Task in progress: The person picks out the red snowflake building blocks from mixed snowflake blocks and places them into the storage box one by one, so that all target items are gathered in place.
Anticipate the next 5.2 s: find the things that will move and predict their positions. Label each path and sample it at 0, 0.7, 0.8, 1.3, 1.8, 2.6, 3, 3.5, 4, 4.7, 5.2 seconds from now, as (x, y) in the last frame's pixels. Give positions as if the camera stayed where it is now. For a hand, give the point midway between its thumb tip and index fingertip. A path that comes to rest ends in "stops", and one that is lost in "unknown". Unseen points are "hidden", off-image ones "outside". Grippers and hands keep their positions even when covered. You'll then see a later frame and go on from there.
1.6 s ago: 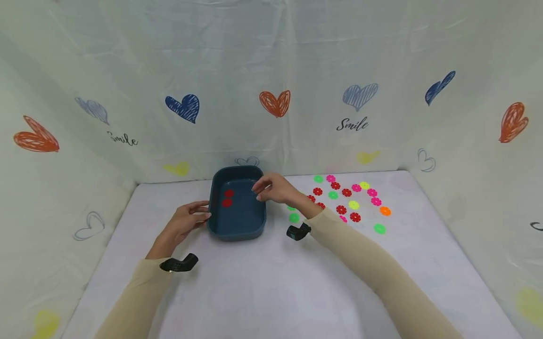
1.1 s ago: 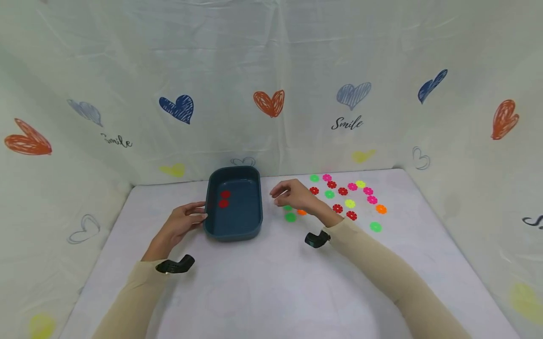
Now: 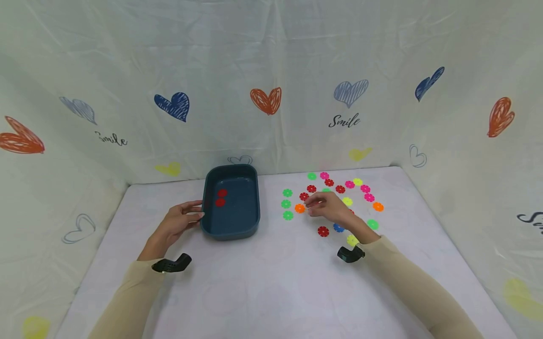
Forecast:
red snowflake block: (323, 232) (323, 232) (323, 232) (323, 232) (323, 232) (321, 232) (321, 232) (321, 233) (313, 227) (299, 215) (284, 209)
right hand: (305, 209) (320, 219) (321, 220) (323, 225) (322, 230) (318, 234) (318, 235) (319, 234) (311, 226) (299, 215) (284, 209)

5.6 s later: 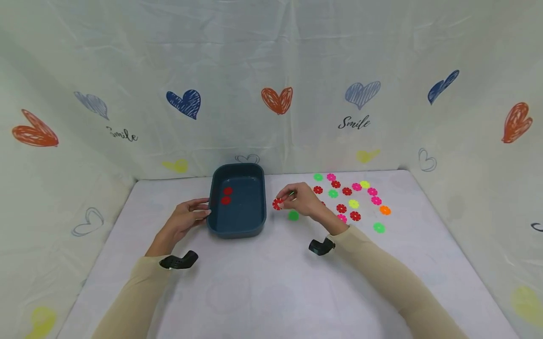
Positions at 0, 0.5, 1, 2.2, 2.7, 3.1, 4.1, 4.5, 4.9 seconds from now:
red snowflake block: (277, 203) (263, 201) (253, 200) (235, 200) (228, 201) (226, 203) (225, 207) stops
right hand: (276, 204) (262, 201) (250, 200) (232, 201) (225, 201) (223, 203) (223, 206) stops

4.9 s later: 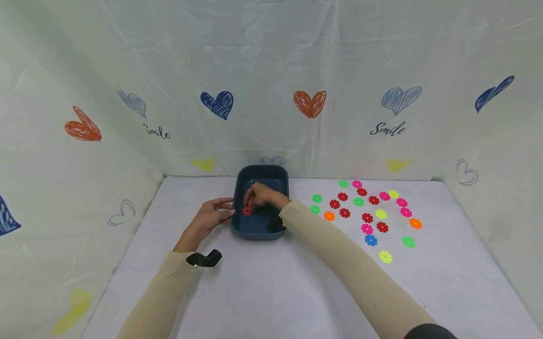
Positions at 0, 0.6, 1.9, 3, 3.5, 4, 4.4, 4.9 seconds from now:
right hand: (245, 209) (248, 205) (292, 197) (338, 202) (346, 206) (347, 208) (345, 210) (343, 213)

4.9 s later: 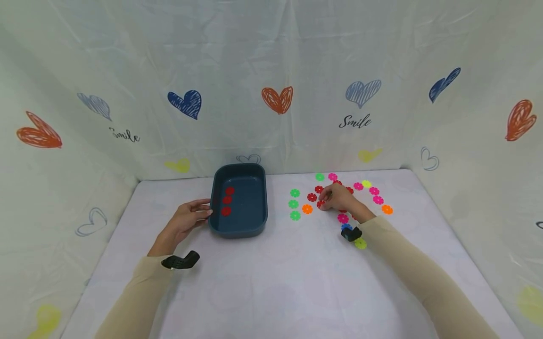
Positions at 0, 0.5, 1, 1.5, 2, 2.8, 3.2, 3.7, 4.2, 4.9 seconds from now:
red snowflake block: (322, 204) (322, 205) (322, 205) (317, 199) (306, 194) (281, 192) (269, 194) (254, 197) (242, 199) (229, 203)
right hand: (318, 205) (320, 205) (321, 205) (316, 199) (306, 194) (280, 191) (267, 195) (251, 197) (240, 198) (227, 203)

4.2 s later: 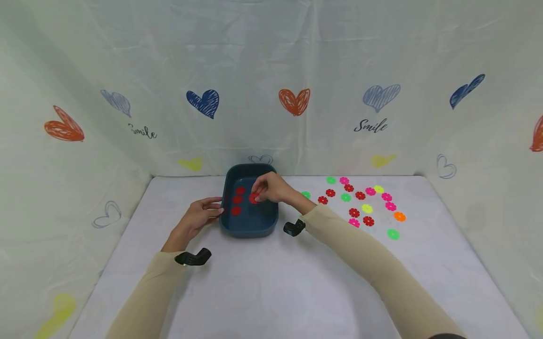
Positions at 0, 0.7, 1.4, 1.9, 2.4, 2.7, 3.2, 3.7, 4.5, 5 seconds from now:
red snowflake block: (255, 199) (241, 203) (236, 209) (234, 215) (235, 219) (235, 221) stops
right hand: (252, 198) (239, 203) (233, 209) (230, 213) (230, 217) (230, 218) (230, 219) (230, 219) (239, 209) (264, 200)

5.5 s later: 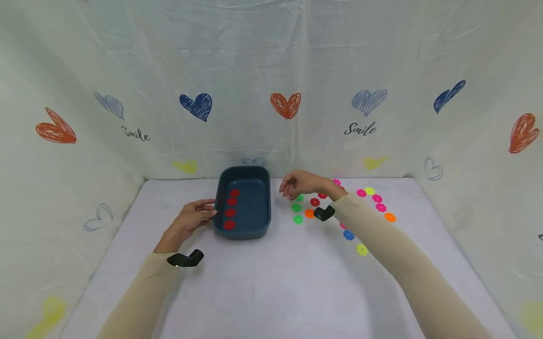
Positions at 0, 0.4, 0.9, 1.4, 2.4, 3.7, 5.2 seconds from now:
red snowflake block: (315, 202) (315, 202) (315, 202) (315, 202) (315, 201) (312, 200) (274, 184)
right hand: (281, 196) (302, 196) (314, 198) (318, 198) (312, 201) (310, 200) (273, 184)

